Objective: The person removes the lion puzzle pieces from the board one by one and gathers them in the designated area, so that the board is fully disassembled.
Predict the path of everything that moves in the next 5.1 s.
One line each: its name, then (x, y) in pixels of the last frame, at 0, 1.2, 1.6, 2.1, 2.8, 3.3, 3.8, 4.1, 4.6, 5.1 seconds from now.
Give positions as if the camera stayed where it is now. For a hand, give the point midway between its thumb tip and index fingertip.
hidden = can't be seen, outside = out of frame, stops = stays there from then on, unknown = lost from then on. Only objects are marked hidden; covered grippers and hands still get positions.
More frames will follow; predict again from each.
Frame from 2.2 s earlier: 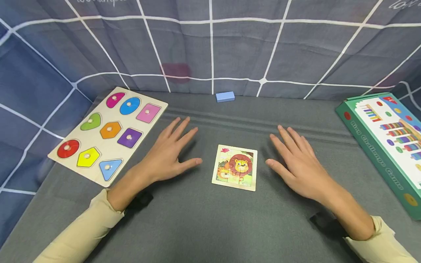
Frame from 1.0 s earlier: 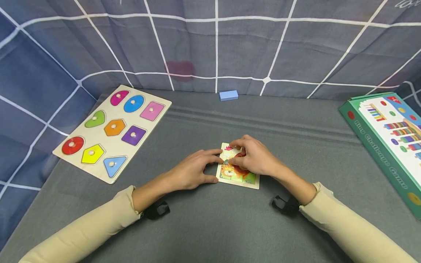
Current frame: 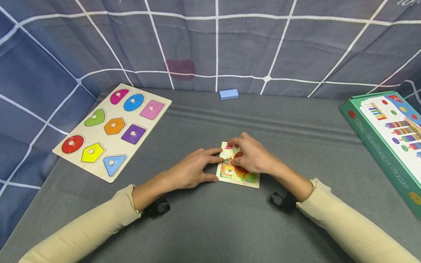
cream corner jigsaw piece with pink mark: (229, 150) (230, 149) (231, 148) (242, 149) (269, 152) (279, 151) stops
right hand: (228, 154) (228, 150) (229, 149) (241, 149) (269, 153) (279, 151) (280, 152) (280, 152) (279, 150) (262, 151)

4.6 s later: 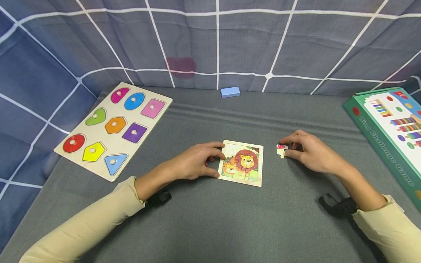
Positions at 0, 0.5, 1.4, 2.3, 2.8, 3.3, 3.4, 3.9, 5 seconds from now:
right hand: (282, 148) (264, 149) (236, 155) (236, 156) (237, 155) (239, 153) (239, 152) (241, 150) (246, 154)

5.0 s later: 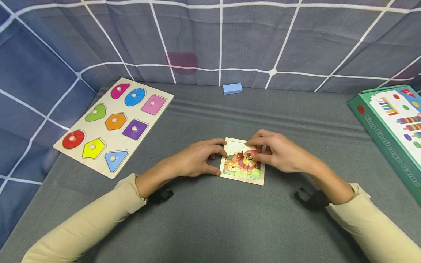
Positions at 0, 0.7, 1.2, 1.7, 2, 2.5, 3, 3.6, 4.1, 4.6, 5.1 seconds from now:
cream edge jigsaw piece with red mane: (251, 151) (267, 153) (288, 152) (301, 153) (304, 153) stops
right hand: (248, 152) (267, 156) (289, 156) (303, 156) (306, 155) (304, 152) (304, 151) (290, 150) (260, 156) (250, 157) (251, 159)

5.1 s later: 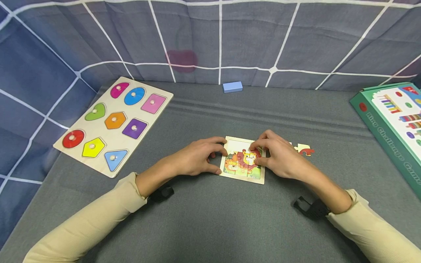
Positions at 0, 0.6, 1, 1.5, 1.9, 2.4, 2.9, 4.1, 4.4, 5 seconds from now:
corner jigsaw piece with mane and foliage: (256, 150) (255, 150) (256, 149) (256, 149) (260, 150) (282, 152) (306, 156) (324, 155) stops
right hand: (252, 158) (252, 150) (254, 150) (252, 148) (259, 152) (281, 155) (306, 159) (326, 153) (325, 153) (316, 152)

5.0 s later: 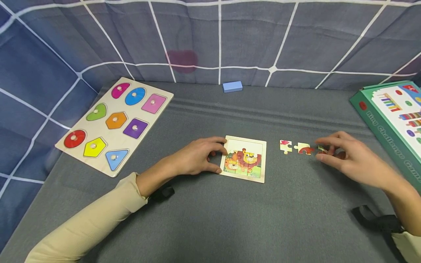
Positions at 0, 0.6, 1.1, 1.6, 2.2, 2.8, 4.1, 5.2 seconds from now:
orange and green edge jigsaw piece: (232, 156) (232, 156) (232, 156) (232, 156) (232, 156) (232, 155) (236, 153) (252, 154)
right hand: (315, 151) (273, 156) (240, 155) (234, 160) (233, 159) (233, 157) (236, 153) (254, 153)

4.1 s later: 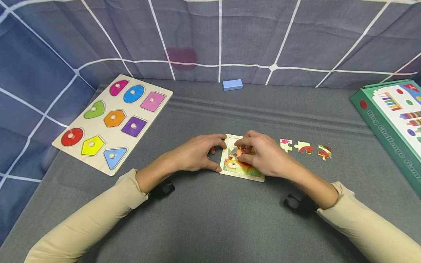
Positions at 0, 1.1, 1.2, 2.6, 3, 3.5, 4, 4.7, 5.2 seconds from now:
orange and green edge jigsaw piece: (236, 152) (253, 153) (259, 153) (287, 162) stops
right hand: (236, 152) (254, 152) (256, 153) (284, 164) (285, 163) (285, 163) (282, 162) (245, 159) (240, 158)

